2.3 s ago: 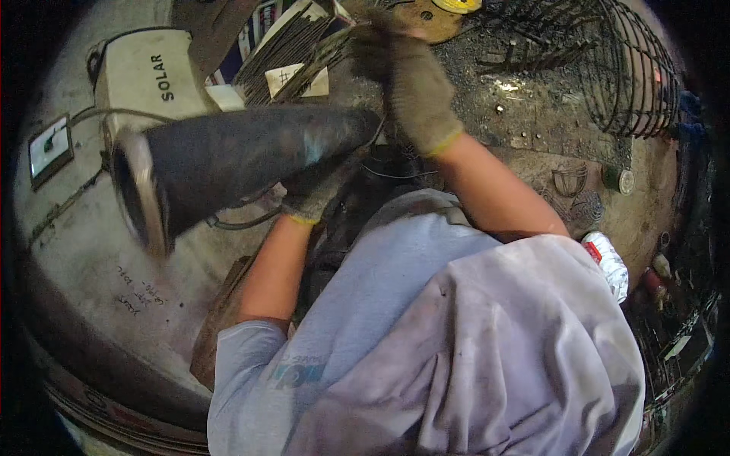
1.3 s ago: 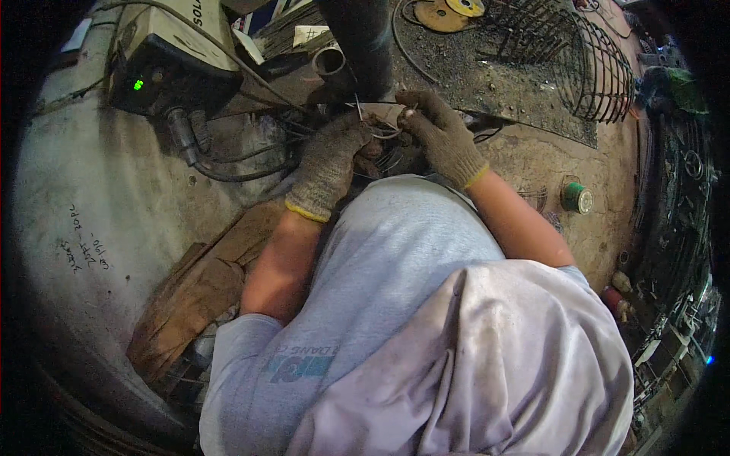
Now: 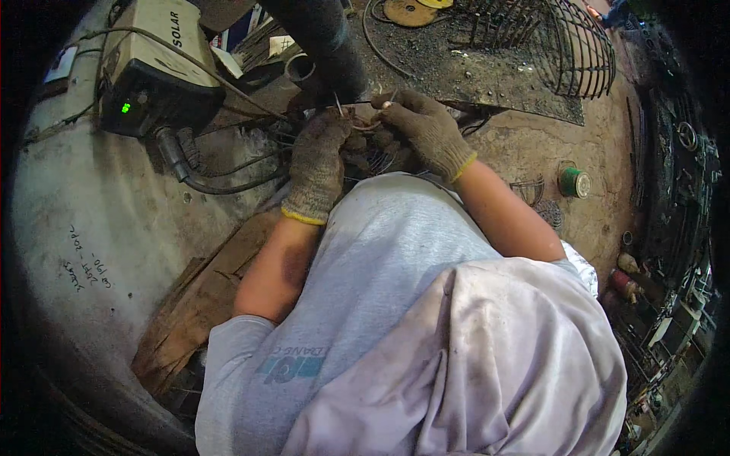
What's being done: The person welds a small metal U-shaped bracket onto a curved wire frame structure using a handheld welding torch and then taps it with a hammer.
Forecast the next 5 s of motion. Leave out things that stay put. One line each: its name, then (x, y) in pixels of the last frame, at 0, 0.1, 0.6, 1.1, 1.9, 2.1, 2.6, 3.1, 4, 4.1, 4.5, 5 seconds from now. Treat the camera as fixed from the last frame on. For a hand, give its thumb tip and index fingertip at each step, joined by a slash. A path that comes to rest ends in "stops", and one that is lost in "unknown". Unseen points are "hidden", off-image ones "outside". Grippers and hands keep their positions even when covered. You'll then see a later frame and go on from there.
U-shaped metal rod bracket: (359, 128) (355, 124) (355, 121) (353, 108) (356, 104) (360, 102) (359, 102) (359, 102) (362, 99) (363, 98) (361, 98) (368, 92)
left hand: (345, 123)/(354, 112) (338, 121)/(348, 114) (348, 125)/(352, 110) (335, 107)/(340, 96) (342, 101)/(354, 96) (349, 102)/(353, 96) (345, 103)/(357, 100) (347, 108)/(359, 104) (352, 107)/(362, 101) (353, 102)/(361, 97) (341, 117)/(320, 111) (366, 102)/(353, 86)
right hand: (387, 110)/(381, 106) (375, 106)/(374, 103) (370, 103)/(368, 104) (369, 94)/(373, 99) (370, 90)/(375, 95) (386, 74)/(386, 81) (379, 76)/(375, 78) (377, 74)/(379, 75) (377, 62)/(382, 57) (376, 69)/(380, 63) (374, 68)/(377, 60) (407, 38)/(405, 32)

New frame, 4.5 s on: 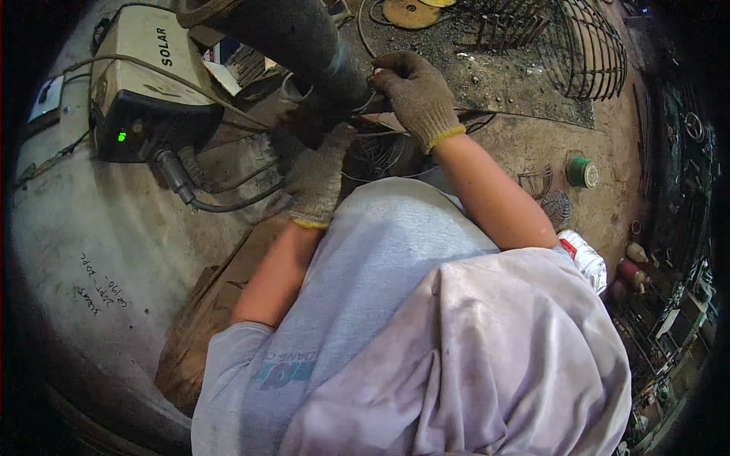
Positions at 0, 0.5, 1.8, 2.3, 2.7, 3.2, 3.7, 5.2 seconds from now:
left hand: (345, 128)/(323, 121) (370, 111)/(356, 94) (371, 135)/(351, 126) (378, 112)/(360, 97) (344, 129)/(338, 125) (358, 134)/(363, 113) (358, 122)/(363, 111) (370, 113)/(357, 97)
right hand: (377, 75)/(380, 65) (411, 45)/(408, 36) (355, 26)/(344, 26) (379, 82)/(384, 86) (382, 92)/(385, 96) (386, 86)/(385, 87) (379, 83)/(377, 87) (378, 86)/(382, 85)

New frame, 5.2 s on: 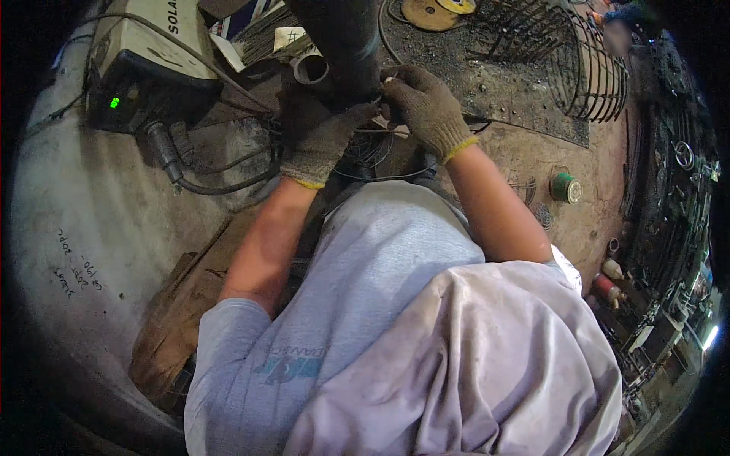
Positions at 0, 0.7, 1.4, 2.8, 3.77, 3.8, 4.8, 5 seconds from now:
U-shaped metal rod bracket: (375, 100) (377, 98) (379, 96) (412, 166) (367, 139) (366, 139) (377, 100) (376, 100)
left hand: (376, 107)/(364, 90) (378, 117)/(356, 87) (383, 107)/(361, 84) (384, 156)/(402, 143) (351, 135)/(363, 132) (350, 133)/(362, 130) (354, 110)/(370, 107) (361, 115)/(369, 106)
right hand: (387, 81)/(389, 81) (404, 11)/(362, 12) (419, 38)/(418, 27) (455, 109)/(416, 101) (390, 117)/(386, 115) (390, 115)/(385, 112) (390, 86)/(393, 89) (390, 86)/(391, 89)

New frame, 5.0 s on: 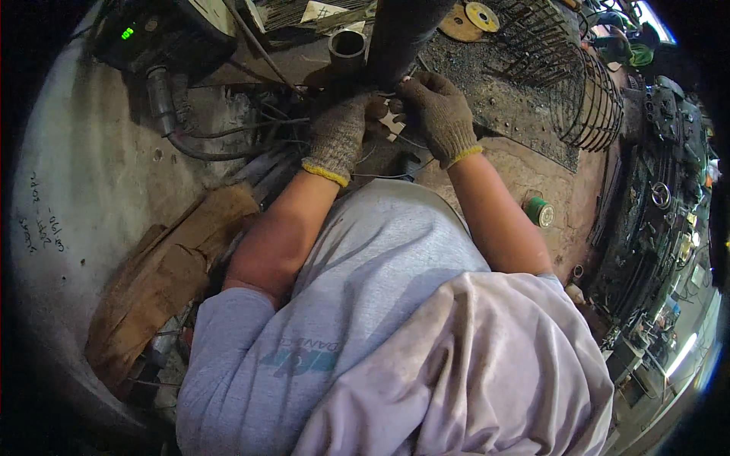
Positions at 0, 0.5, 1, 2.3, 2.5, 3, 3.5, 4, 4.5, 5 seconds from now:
U-shaped metal rod bracket: (387, 93) (385, 94) (387, 93) (393, 89) (394, 89) (382, 97) (387, 127) (431, 137) (444, 143) (446, 145)
left hand: (369, 105)/(377, 98) (376, 106)/(343, 79) (392, 101)/(371, 70) (402, 95)/(383, 68) (396, 100)/(383, 81) (368, 103)/(342, 79) (373, 122)/(376, 116) (422, 130)/(421, 117) (430, 138)/(429, 123) (436, 138)/(437, 122)
right hand: (405, 82)/(403, 87) (405, 81)/(404, 82) (404, 80)/(404, 86) (421, 19)/(391, 10) (436, 43)/(434, 37) (402, 80)/(404, 75) (430, 107)/(439, 65) (487, 127)/(466, 94) (490, 141)/(471, 99) (497, 136)/(478, 97)

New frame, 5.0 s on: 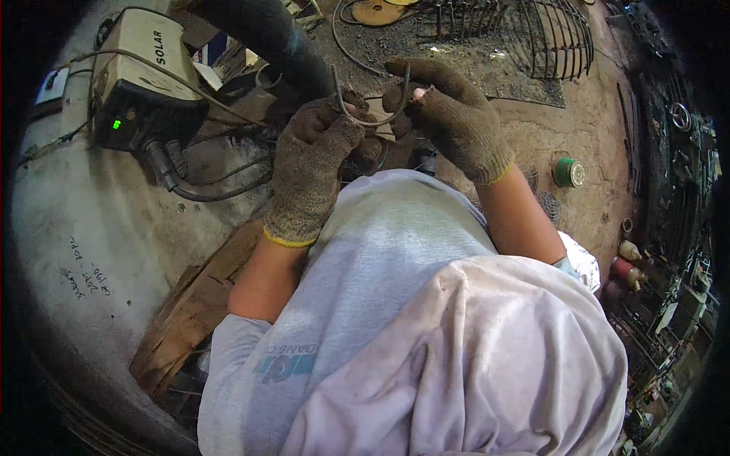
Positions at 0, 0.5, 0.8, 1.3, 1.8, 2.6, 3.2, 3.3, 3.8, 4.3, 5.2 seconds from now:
U-shaped metal rod bracket: (372, 124) (379, 129) (374, 74) (372, 58) (384, 50) (519, 52) (614, 90) (617, 86) (605, 41) outside outside
left hand: (357, 122)/(356, 108) (354, 117)/(342, 94) (357, 115)/(358, 104) (351, 111)/(359, 98) (332, 107)/(354, 87) (485, 81)/(487, 75) (606, 98)/(601, 83) (626, 99)/(622, 78) (692, 163)/(695, 138) unknown
right hand: (414, 95)/(392, 68) (416, 92)/(392, 66) (411, 91)/(386, 87) (417, 102)/(394, 94) (419, 91)/(405, 92) (549, 128)/(522, 126) (619, 124)/(606, 115) (620, 120)/(608, 112) (617, 73)/(604, 66) (607, 25)/(594, 22) (600, 1)/(592, 5)

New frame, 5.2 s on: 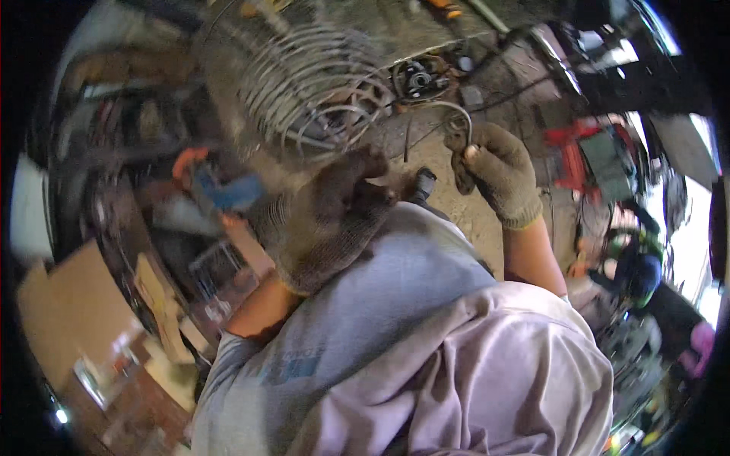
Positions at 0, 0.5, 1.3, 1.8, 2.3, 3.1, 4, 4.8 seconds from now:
U-shaped metal rod bracket: (439, 104) (339, 123) (312, 125) (307, 130) (309, 128) (313, 124) stops
handheld welding torch with cable: hidden (630, 46) (630, 46) (662, 64) (643, 49) (441, 292) (415, 223) (422, 189)
left hand: (381, 190)/(372, 161) (339, 175)/(347, 177) (330, 162)/(337, 158) (312, 168)/(317, 165) (319, 158)/(323, 155) (342, 149)/(341, 143) stops
right hand: (466, 150)/(446, 144) (374, 150)/(376, 139) (505, 150)/(500, 152) (605, 63)/(604, 67) (595, 34)/(596, 26) (585, 103)/(560, 97) (507, 121)/(489, 106) (484, 142)/(475, 123)

